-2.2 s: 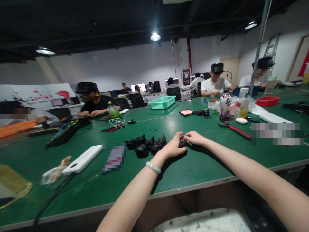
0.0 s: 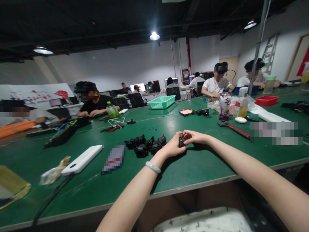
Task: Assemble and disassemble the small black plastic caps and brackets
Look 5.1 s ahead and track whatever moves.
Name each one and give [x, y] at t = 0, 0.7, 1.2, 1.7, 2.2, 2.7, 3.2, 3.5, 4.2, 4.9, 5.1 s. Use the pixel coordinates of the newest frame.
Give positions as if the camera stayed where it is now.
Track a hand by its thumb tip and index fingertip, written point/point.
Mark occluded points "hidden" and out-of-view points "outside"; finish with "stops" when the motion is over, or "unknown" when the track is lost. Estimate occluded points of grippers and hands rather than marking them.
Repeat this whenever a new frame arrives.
right hand: [186, 144]/[183, 139] [183, 138]/[184, 142] [184, 141]/[183, 138] [185, 142]/[182, 140] [183, 139]/[185, 142] [185, 144]/[183, 139] [183, 140]/[185, 143] [184, 138]/[183, 139] [185, 144]/[183, 140] stops

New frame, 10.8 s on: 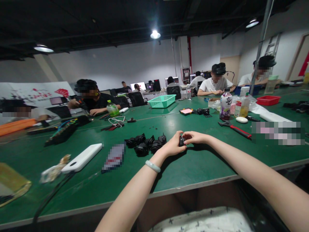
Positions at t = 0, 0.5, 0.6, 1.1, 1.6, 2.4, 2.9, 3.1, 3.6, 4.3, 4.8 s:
small black cap and bracket assembly: [182, 140] [182, 141] [182, 140] [182, 141] [182, 140] [182, 141] [182, 141] [182, 141] [179, 138] [176, 133] [173, 133]
red-handled adjustable wrench: [236, 129] [236, 129] [236, 129] [236, 129] [236, 129] [236, 129] [236, 129] [236, 129] [237, 128] [230, 126] [199, 128]
left hand: [185, 148]/[184, 134] [185, 147]/[184, 133] [185, 147]/[184, 133] [186, 147]/[184, 134] [186, 148]/[184, 133] [186, 148]/[185, 133] [185, 147]/[185, 135] [185, 146]/[186, 137] [182, 142]/[183, 137] [175, 136]/[177, 131] [170, 136]/[175, 127]
right hand: [185, 144]/[182, 140] [185, 143]/[182, 142] [185, 143]/[182, 142] [184, 143]/[183, 143] [184, 143]/[183, 143] [184, 142]/[183, 143] [184, 137]/[185, 142] [190, 133]/[189, 132] [224, 124]/[229, 121] [218, 124]/[223, 123] [196, 130]/[194, 128]

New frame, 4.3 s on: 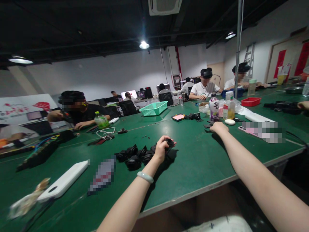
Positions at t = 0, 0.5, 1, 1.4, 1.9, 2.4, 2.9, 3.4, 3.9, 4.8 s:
small black cap and bracket assembly: [169, 142] [167, 143] [168, 144] [167, 145] [167, 146] [167, 148] [167, 149] [169, 152] stops
red-handled adjustable wrench: [221, 130] [191, 136] [189, 141] [189, 141] [189, 141] [188, 143] [188, 144] [187, 145] [185, 144] [186, 139]
left hand: [168, 146]/[170, 140] [164, 147]/[168, 137] [164, 148]/[169, 136] [163, 148]/[170, 136] [162, 147]/[171, 137] [163, 144]/[171, 137] [162, 141]/[171, 139] [165, 147]/[172, 140] [169, 152]/[173, 140] [173, 158]/[171, 140]
right hand: [210, 128]/[215, 127] [189, 137]/[187, 135] [186, 142]/[184, 140] [186, 143]/[185, 141] [186, 143]/[184, 141] [185, 145]/[184, 143] [184, 146]/[183, 144] [184, 145]/[183, 144] [183, 145]/[183, 144] [181, 137]/[185, 139]

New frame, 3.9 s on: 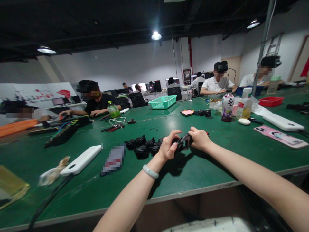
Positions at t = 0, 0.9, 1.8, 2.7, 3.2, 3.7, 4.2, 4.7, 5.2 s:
red-handled adjustable wrench: [195, 139] [197, 133] [199, 134] [198, 138] [197, 140] [197, 141] [197, 139] [198, 137] [199, 134]
left hand: [178, 144]/[182, 133] [182, 151]/[181, 132] [180, 143]/[182, 132] [176, 139]/[183, 135] [176, 138]/[182, 136] [176, 139]/[182, 138] [176, 139]/[182, 139] [179, 139]/[185, 137] [178, 137]/[182, 134]
right hand: [191, 139]/[191, 138] [190, 131]/[194, 133] [191, 133]/[194, 134] [193, 140]/[193, 139] [192, 140]/[192, 140] [191, 139]/[192, 141] [191, 139]/[191, 140] [191, 137]/[192, 137] [193, 135]/[194, 134]

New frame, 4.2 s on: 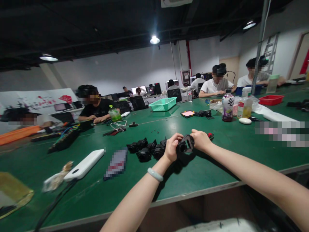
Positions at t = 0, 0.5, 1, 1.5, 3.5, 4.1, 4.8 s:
small black cap and bracket assembly: [182, 147] [184, 147] [183, 144] [179, 137] hidden hidden hidden
red-handled adjustable wrench: [198, 140] [199, 137] [201, 135] [228, 130] [242, 135] stops
bunch of black plastic caps and brackets: [147, 150] [147, 150] [147, 150] [147, 150] [155, 147] [155, 147] [158, 137]
left hand: [178, 140]/[184, 140] [181, 140]/[186, 139] [180, 138]/[184, 135] [182, 140]/[180, 130] [146, 140]/[144, 141] [148, 142]/[146, 144] [157, 144]/[154, 136]
right hand: [193, 140]/[193, 141] [193, 138]/[194, 138] [195, 136]/[196, 135] [217, 127]/[220, 124] [214, 119]/[216, 114] [155, 164]/[157, 150] [167, 142]/[163, 132]

